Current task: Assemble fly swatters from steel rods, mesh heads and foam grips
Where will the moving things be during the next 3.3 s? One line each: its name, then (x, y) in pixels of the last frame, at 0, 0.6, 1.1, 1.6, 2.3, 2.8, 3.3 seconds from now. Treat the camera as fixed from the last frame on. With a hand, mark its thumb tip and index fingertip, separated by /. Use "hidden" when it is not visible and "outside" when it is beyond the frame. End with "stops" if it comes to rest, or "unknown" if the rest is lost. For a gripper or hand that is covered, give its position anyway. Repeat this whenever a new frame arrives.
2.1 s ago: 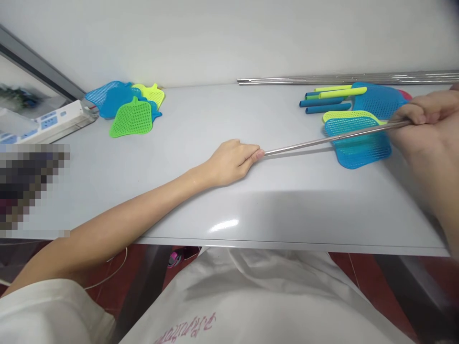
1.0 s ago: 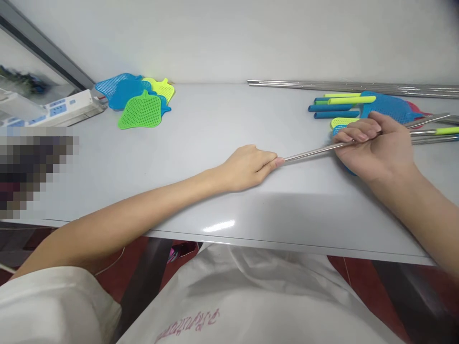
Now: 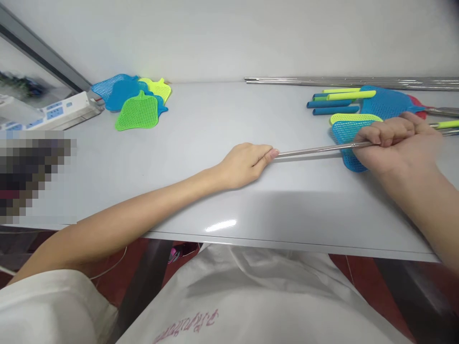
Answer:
telescopic steel rod: (344, 146) (343, 147) (353, 141) (358, 143) stops
right hand: (402, 119)/(407, 140) (401, 121)/(405, 141) outside/(428, 121) outside/(429, 118) outside/(457, 122) (452, 117)/(451, 123) (443, 118)/(448, 121)

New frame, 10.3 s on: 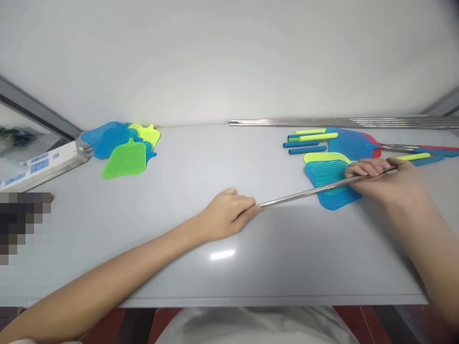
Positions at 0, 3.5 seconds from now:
left hand: (259, 209)/(245, 220) (137, 152)/(111, 146)

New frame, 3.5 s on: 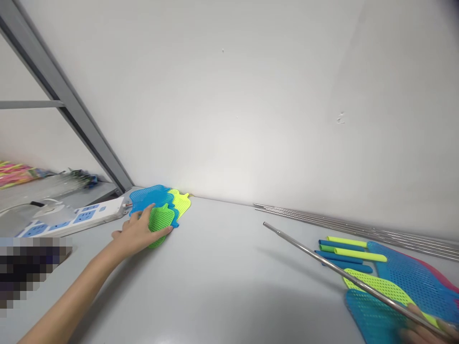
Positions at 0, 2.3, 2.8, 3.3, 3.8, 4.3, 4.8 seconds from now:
telescopic steel rod: hidden (353, 321) (378, 337) (356, 329) (316, 330) (311, 319) (304, 309)
green mesh swatter head: (159, 223) (229, 270) stops
left hand: (171, 221)/(154, 207) (253, 317)/(249, 329) (262, 332)/outside (262, 342)/outside outside (269, 343)/outside (267, 339)/outside

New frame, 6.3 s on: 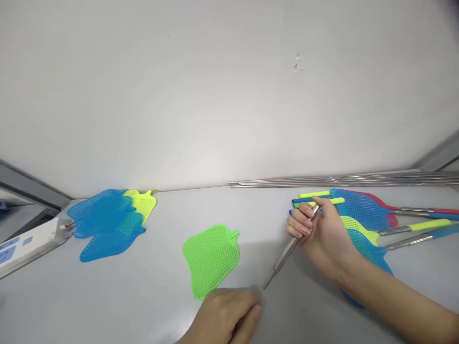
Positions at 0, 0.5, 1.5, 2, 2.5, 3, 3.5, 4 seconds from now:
telescopic steel rod: (291, 247) (290, 250) (285, 266) (283, 261) (281, 261) stops
right hand: (308, 197)/(314, 217) (306, 200)/(311, 219) (294, 216)/(302, 229) (294, 215)/(301, 227) (292, 216)/(298, 226) (290, 216)/(295, 224) (288, 215)/(294, 224) (285, 214)/(290, 223)

